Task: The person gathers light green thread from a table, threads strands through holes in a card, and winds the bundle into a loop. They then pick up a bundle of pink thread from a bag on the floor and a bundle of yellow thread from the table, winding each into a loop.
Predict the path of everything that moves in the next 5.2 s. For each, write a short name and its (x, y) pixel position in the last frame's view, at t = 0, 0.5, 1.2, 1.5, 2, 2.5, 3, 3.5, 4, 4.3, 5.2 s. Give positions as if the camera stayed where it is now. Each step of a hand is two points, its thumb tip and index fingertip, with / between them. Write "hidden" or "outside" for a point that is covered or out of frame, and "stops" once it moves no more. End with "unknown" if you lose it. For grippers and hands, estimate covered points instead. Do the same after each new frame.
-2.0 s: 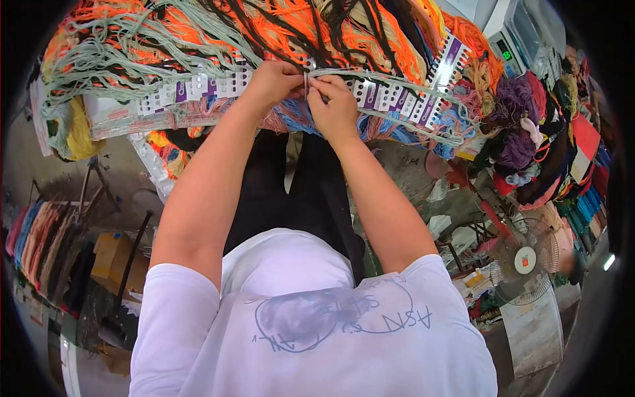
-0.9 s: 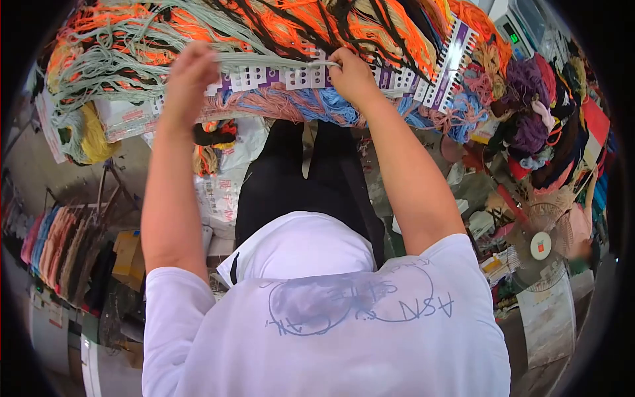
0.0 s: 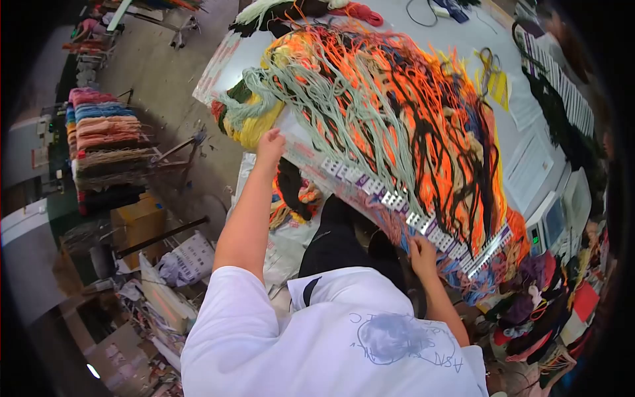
light green thread skein: (243, 104) (218, 79) (465, 319) (520, 334) (539, 347) (522, 374) (525, 356) (512, 357) (508, 347) (528, 303) (480, 348)
left hand: (285, 132)/(280, 127) (185, 71)/(188, 72) (442, 356)/(453, 348) (515, 365)/(518, 353) (513, 370)/(528, 360) (521, 392)/(539, 378) (524, 371)/(532, 366) (515, 367)/(522, 365) (510, 365)/(523, 340) (493, 330)/(504, 318) (490, 386)/(502, 368)
right hand: (413, 242)/(413, 241) (399, 214)/(396, 211) (496, 320)/(500, 307) (482, 378)/(488, 377) (508, 395)/(527, 392) outside/(532, 388) (511, 383)/(524, 389) (509, 383)/(515, 387) (526, 366)/(525, 364) (525, 345)/(524, 339) (491, 380)/(486, 377)

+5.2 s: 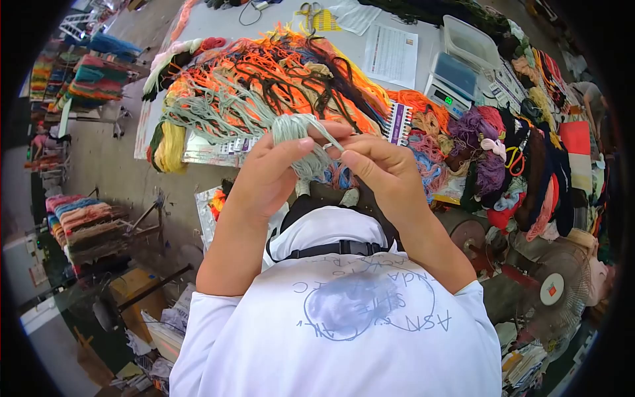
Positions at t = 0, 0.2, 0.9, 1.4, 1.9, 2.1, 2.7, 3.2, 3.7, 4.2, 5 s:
light green thread skein: (298, 139) (286, 138) (291, 139) (292, 138) (297, 136) (299, 134) (302, 129) (308, 140) (293, 137) (298, 140) (265, 135)
left hand: (305, 139)/(341, 129) (318, 152)/(330, 124) (323, 152)/(334, 118) (333, 159)/(337, 115) (337, 150)/(344, 118) (333, 142)/(346, 116) (330, 130)/(351, 112) (310, 119)/(352, 116) (314, 145)/(335, 117) (312, 135)/(340, 118) (188, 112)/(189, 118)
right hand: (348, 156)/(338, 160) (338, 161)/(325, 165) (344, 170)/(338, 171) (348, 173)/(340, 170) (358, 169)/(345, 167) (359, 168)/(346, 164) (366, 161)/(349, 159) (335, 167)/(334, 154) (335, 169)/(338, 171) (333, 155)/(334, 154) (496, 186)/(491, 188)

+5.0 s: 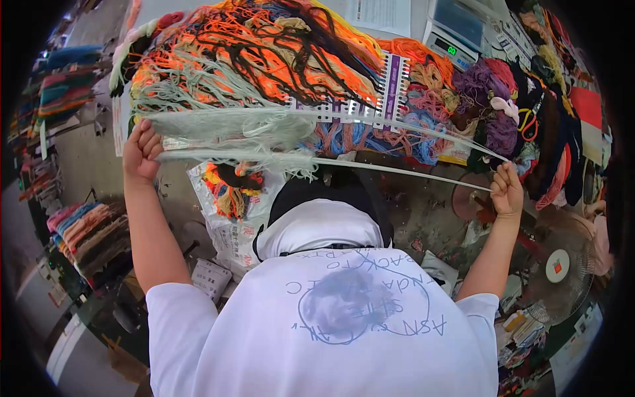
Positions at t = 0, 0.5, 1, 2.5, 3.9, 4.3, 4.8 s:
light green thread skein: (223, 134) (248, 115) (196, 134) (245, 102) (244, 93) (190, 91) (156, 110)
light green thread strands: (437, 139) (432, 140) (453, 206) (357, 105) (305, 103) (254, 91) hidden
left hand: (140, 118)/(143, 125) (184, 103)/(188, 108) (129, 136)/(130, 138) (304, 109)/(306, 109) (293, 102)/(292, 102) (164, 72)/(163, 73) (135, 100)/(195, 75)
right hand: (511, 163)/(507, 166) (524, 173)/(520, 173) (547, 234)/(545, 234) (312, 108)/(314, 107) (317, 109)/(319, 102) (321, 110)/(324, 106) (179, 114)/(180, 101)

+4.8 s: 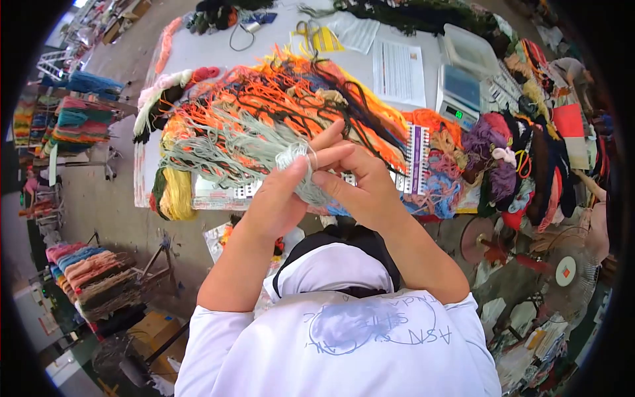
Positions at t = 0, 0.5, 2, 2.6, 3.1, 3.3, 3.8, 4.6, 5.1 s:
light green thread skein: (300, 169) (335, 202) (363, 201) (371, 210) (356, 220) (332, 239) (229, 244) (235, 321) (245, 241)
light green thread strands: hidden hidden hidden hidden hidden hidden (404, 166) (233, 225) (291, 198)
left hand: (295, 154)/(347, 147) (334, 181)/(381, 167) (374, 181)/(419, 172) (376, 182)/(421, 168) (359, 199)/(398, 176) (330, 224)/(366, 192) (186, 249)/(189, 257) (227, 320)/(228, 316) (252, 239)/(249, 238)
right hand: (322, 178)/(319, 166) (385, 206)/(376, 207) (385, 219)/(382, 201) (419, 208)/(400, 217) (380, 224)/(379, 218) (365, 241)/(367, 240) (484, 138)/(489, 148) (236, 242)/(239, 242) (265, 218)/(267, 220)

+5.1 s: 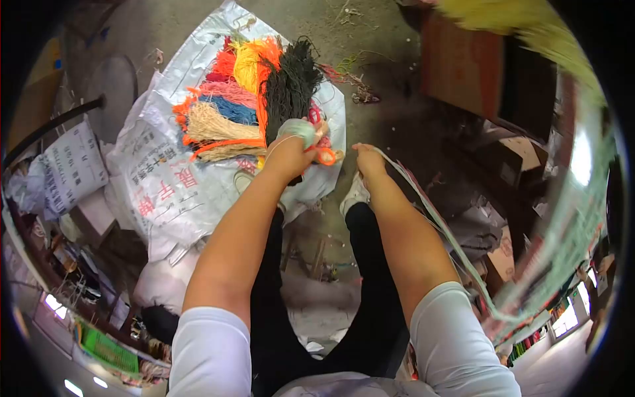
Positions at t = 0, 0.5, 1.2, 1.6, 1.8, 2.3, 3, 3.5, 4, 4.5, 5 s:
light green thread skein: (296, 134) (261, 137) (252, 144) (258, 142) (264, 138) (269, 134) (271, 133) (206, 219) (131, 386) outside outside
dusty pink thread skein: (317, 119) (315, 149) (312, 128) (308, 88) (312, 77) (319, 80) (313, 10) (373, 19) hidden hidden hidden
light green thread strands: (442, 228) (371, 156) (362, 150) hidden hidden hidden (309, 88) hidden hidden hidden hidden
left hand: (314, 156)/(306, 140) (272, 155)/(264, 141) (258, 159)/(262, 129) (264, 158)/(268, 132) (270, 156)/(262, 151) (271, 151)/(266, 149) (271, 144)/(270, 145) (205, 177)/(214, 168) (93, 380)/(97, 363) unknown
right hand: (357, 144)/(352, 147) (322, 134)/(318, 140) (320, 124)/(325, 128) (318, 79)/(320, 84) (319, 66)/(322, 70) (323, 71)/(325, 75) outside unknown

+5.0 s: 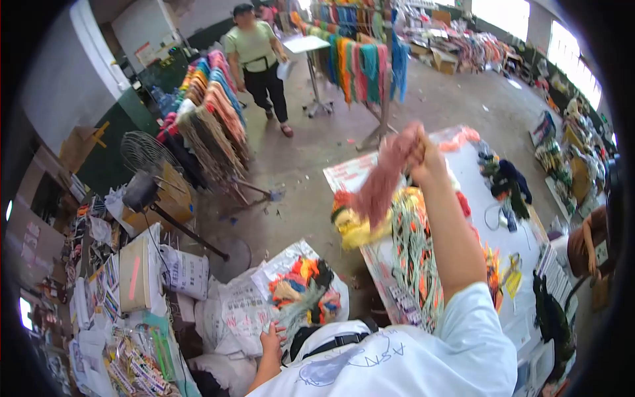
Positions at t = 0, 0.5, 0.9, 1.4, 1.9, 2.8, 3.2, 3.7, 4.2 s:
light green thread skein: (298, 313) (303, 328) (384, 340) (415, 351) (303, 355) (301, 302) (299, 305) (277, 310) (263, 316)
dusty pink thread skein: (385, 177) (408, 171) stops
coral pink thread skein: (330, 301) (330, 301) (330, 301) (330, 301) (330, 301) (331, 294) (326, 261) (307, 219) (334, 169)
light green thread strands: hidden hidden outside outside hidden hidden (335, 280) hidden hidden
left hand: (272, 323)/(278, 323) (303, 315)/(309, 318) (384, 339)/(382, 342) (413, 361)/(410, 364) (259, 349)/(262, 350) (323, 301)/(313, 292) (323, 301)/(315, 299) (289, 317)/(290, 318) (257, 317)/(259, 318)
right hand: (421, 130)/(424, 138) (459, 259)/(453, 257) outside outside (403, 366)/(399, 365) (338, 293)/(339, 296) (338, 251)/(336, 251) (332, 211)/(335, 217) (374, 165)/(373, 168)

